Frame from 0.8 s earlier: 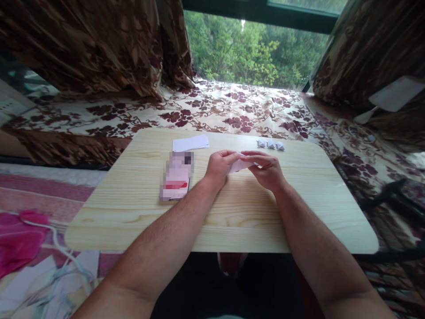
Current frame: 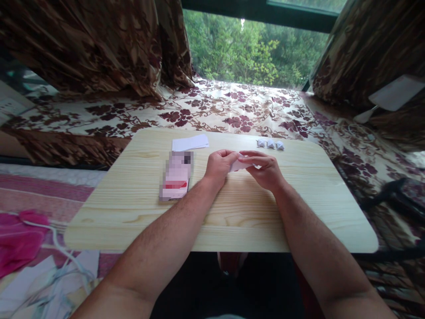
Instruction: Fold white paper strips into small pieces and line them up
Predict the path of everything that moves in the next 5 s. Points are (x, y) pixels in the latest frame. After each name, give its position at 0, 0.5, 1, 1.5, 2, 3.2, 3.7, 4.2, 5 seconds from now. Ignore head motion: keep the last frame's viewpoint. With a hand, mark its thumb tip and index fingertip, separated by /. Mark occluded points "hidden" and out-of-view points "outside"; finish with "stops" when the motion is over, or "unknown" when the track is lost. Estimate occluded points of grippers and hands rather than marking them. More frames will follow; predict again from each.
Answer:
white paper piece: (239, 162) (240, 162) (242, 165) (242, 162) (242, 162) (243, 160) (242, 158) (243, 153) (244, 154)
left hand: (243, 152)/(239, 156) (243, 153)/(240, 156) (245, 155)/(242, 158) (247, 160)/(242, 163) (248, 159)/(243, 163) (247, 162)/(244, 166) (243, 160)/(242, 164) (243, 153)/(241, 155) (244, 155)/(243, 158)
right hand: (246, 166)/(239, 161) (247, 162)/(245, 148) (244, 162)/(247, 163) (244, 164)/(246, 162) (244, 163)/(247, 163) (244, 162)/(247, 161) (249, 157)/(252, 163) (250, 155)/(251, 158) (253, 154)/(253, 160)

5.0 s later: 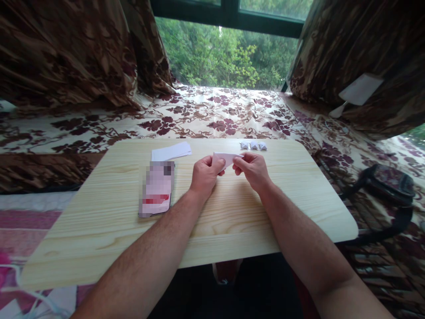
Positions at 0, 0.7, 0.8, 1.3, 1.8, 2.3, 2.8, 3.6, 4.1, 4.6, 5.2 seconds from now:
white paper piece: (226, 159) (226, 159) (226, 159) (226, 159) (226, 159) (225, 159) (228, 163) (229, 168) (232, 172) stops
left hand: (225, 160)/(225, 163) (225, 159)/(225, 163) (225, 159)/(225, 162) (225, 159)/(225, 162) (225, 159)/(224, 162) (223, 159)/(222, 162) (229, 163)/(228, 167) (233, 167)/(231, 172) (233, 172)/(230, 178) (233, 176)/(227, 182) (232, 173)/(230, 177)
right hand: (234, 158)/(235, 164) (234, 156)/(235, 163) (234, 156)/(235, 162) (235, 154)/(236, 157) (237, 153)/(238, 160) (243, 148)/(239, 155) (235, 159)/(235, 162) (231, 162)/(235, 168) (232, 164)/(233, 168) (232, 168)/(234, 169) (234, 164)/(235, 166)

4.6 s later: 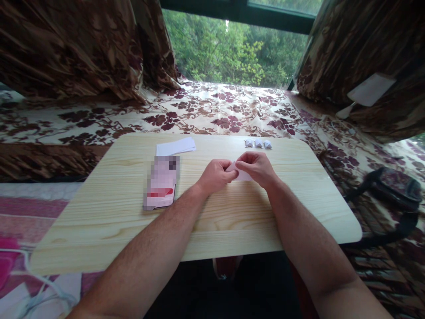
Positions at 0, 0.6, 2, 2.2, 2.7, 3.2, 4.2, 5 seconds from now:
white paper piece: (239, 171) (239, 168) (225, 160) (229, 163) (237, 179) (239, 178) (236, 170) (231, 167)
left hand: (237, 173)/(231, 179) (236, 170)/(235, 174) (218, 151)/(217, 155) (226, 155)/(224, 158) (236, 169)/(234, 172) (232, 171)/(230, 174) (232, 164)/(229, 168) (233, 159)/(230, 154)
right hand: (237, 165)/(238, 166) (238, 161)/(240, 163) (248, 153)/(249, 156) (239, 157)/(239, 159) (237, 165)/(239, 166) (241, 162)/(243, 164) (243, 156)/(246, 159) (249, 166)/(240, 158)

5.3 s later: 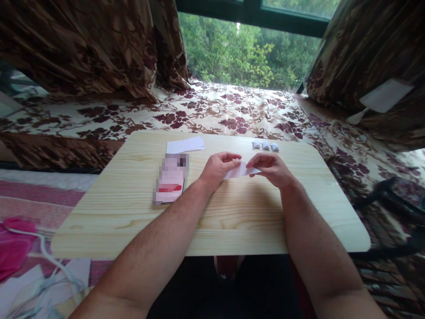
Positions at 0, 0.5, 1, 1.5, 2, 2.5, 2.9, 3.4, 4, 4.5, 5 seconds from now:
right hand: (251, 171)/(249, 167) (251, 172)/(247, 169) (248, 165)/(249, 168) (243, 163)/(248, 166) (243, 164)/(248, 164) (244, 162)/(248, 163) stops

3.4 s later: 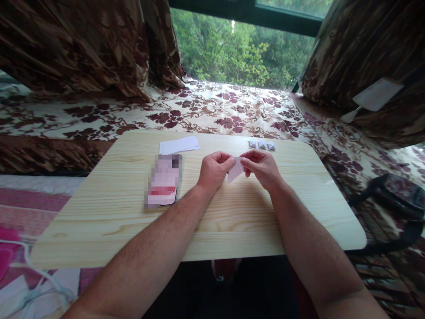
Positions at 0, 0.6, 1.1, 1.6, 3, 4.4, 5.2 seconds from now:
right hand: (240, 159)/(241, 160) (240, 159)/(241, 160) (240, 160)/(241, 159) (239, 160)/(241, 160) (239, 160)/(245, 165) (239, 163)/(243, 169) (236, 167)/(241, 174)

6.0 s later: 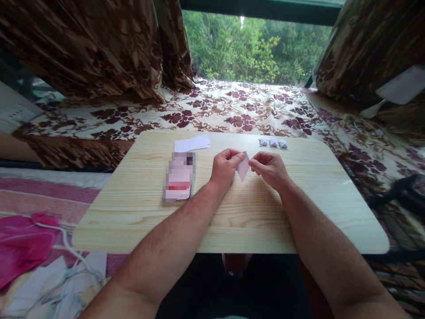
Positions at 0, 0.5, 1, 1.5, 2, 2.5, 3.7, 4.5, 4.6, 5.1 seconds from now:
white paper piece: (242, 167) (242, 168) (240, 168) (242, 171) (247, 175) (240, 165) (244, 169) (246, 170) (248, 174) (249, 177)

